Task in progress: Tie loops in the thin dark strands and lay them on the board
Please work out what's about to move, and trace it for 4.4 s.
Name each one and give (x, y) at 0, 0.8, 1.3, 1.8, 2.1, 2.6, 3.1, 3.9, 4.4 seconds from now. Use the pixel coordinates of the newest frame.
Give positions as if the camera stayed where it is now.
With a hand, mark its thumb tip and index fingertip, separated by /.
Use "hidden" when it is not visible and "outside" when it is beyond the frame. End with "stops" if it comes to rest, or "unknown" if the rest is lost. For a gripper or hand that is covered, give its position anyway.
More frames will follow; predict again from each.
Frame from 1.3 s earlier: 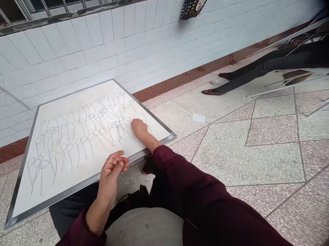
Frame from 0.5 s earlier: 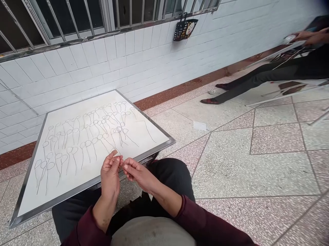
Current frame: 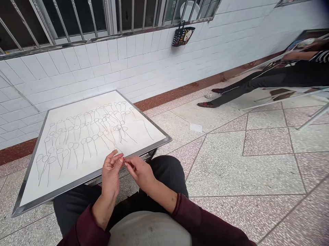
left hand: (121, 158)/(117, 151) (125, 161)/(122, 155) stops
right hand: (126, 164)/(124, 165) (131, 156)/(130, 156) (134, 158)/(129, 154) (132, 157)/(130, 158) (131, 160)/(128, 162) (132, 163)/(128, 160) (132, 164)/(127, 163) (134, 160)/(129, 160) (131, 163)/(127, 162)

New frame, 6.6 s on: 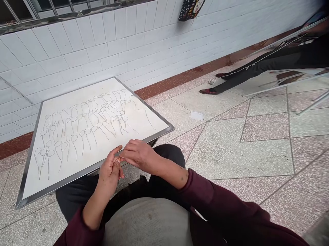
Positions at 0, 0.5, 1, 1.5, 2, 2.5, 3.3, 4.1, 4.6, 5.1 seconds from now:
thin dark strand: (120, 156) (120, 155) (120, 156) (127, 151) (119, 146) (124, 146) (117, 155) (114, 156) (117, 158) (118, 156)
left hand: (121, 156)/(121, 147) (122, 157)/(114, 143) (125, 159)/(116, 145) (132, 170)/(128, 155) (115, 151)/(109, 140) (116, 151)/(107, 139) (117, 155)/(105, 143) (113, 152)/(109, 142) (117, 154)/(114, 143) (119, 154)/(114, 144)
right hand: (123, 157)/(122, 157) (122, 151)/(122, 154) (119, 155)/(122, 152) (130, 132)/(127, 135) (124, 140)/(121, 143) (138, 133)/(129, 135) (118, 160)/(114, 153) (120, 158)/(117, 156) (120, 157)/(117, 161) (120, 159)/(119, 161)

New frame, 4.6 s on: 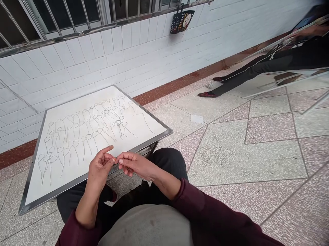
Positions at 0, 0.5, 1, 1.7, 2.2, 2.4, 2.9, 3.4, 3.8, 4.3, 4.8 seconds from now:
left hand: (116, 157)/(113, 147) (118, 157)/(114, 147) (118, 157)/(114, 149) (118, 158)/(113, 148) (116, 159)/(115, 151) (116, 158)/(114, 150) (112, 157)/(111, 150) (108, 157)/(107, 150) (101, 157)/(99, 150) (105, 156)/(103, 150) (108, 157)/(106, 150)
right hand: (118, 160)/(116, 164) (119, 162)/(118, 165) (121, 161)/(119, 164) (119, 162)/(118, 163) (120, 164)/(119, 166) (120, 163)/(119, 166) (121, 163)/(118, 163) (122, 160)/(120, 162) (129, 160)/(125, 161) (121, 165)/(119, 162) (123, 164)/(118, 164)

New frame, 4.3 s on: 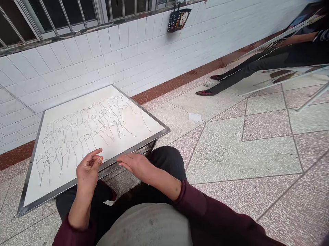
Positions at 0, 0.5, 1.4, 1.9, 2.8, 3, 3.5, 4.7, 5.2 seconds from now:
thin dark strand: (109, 160) (112, 161) (110, 161) (100, 160) (128, 149) (141, 127) (143, 117) stops
thin dark strand: (127, 130) (127, 130) (127, 130) (127, 130) (127, 130) (127, 130) (127, 130) (129, 129) (125, 140)
left hand: (102, 156)/(101, 150) (106, 157)/(104, 150) (101, 158)/(99, 149) (92, 157)/(89, 149) (98, 147)/(98, 141) (91, 155)/(94, 152) (92, 160)/(92, 158) (94, 162)/(96, 159) (102, 151)/(99, 147)
right hand: (119, 164)/(117, 162) (121, 164)/(116, 163) (124, 161)/(121, 163) (134, 157)/(130, 159) (134, 150)/(132, 152) (144, 133)/(143, 136) (146, 118)/(148, 120) (133, 133)/(133, 134) (125, 140)/(127, 144)

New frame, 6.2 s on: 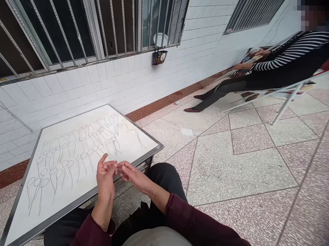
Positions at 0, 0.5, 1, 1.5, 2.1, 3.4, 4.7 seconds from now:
thin dark strand: (118, 167) (122, 169) (122, 171) (119, 170) (122, 180) (119, 185) (121, 186)
left hand: (116, 161)/(107, 154) (125, 170)/(117, 161) (119, 170)/(115, 162) (117, 172)/(116, 164) (118, 176)/(115, 165) (113, 196)/(115, 179) (120, 193)/(119, 175)
right hand: (122, 166)/(118, 168) (123, 165)/(122, 166) (121, 163)/(121, 165) (122, 163)/(121, 164) (121, 168)/(119, 171) (123, 174)/(122, 177) (126, 176)/(124, 180)

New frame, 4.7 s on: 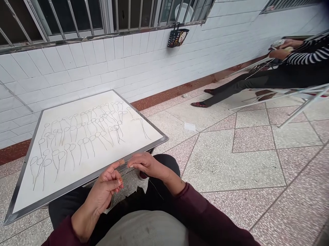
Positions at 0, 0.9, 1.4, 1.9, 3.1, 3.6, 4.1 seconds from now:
thin dark strand: (126, 174) (123, 161) (126, 153) (123, 156) (121, 155) (120, 155) (118, 156)
left hand: (124, 180)/(123, 162) (125, 157)/(120, 147) (113, 154)/(110, 143) (127, 153)/(121, 140) (118, 153)/(116, 138) (117, 152)/(113, 137) (114, 152)/(114, 139)
right hand: (131, 164)/(128, 167) (125, 159)/(122, 159) (130, 146)/(128, 148) (125, 155)/(123, 156) (123, 156)/(120, 154) (122, 155)/(119, 155) (121, 158)/(117, 156)

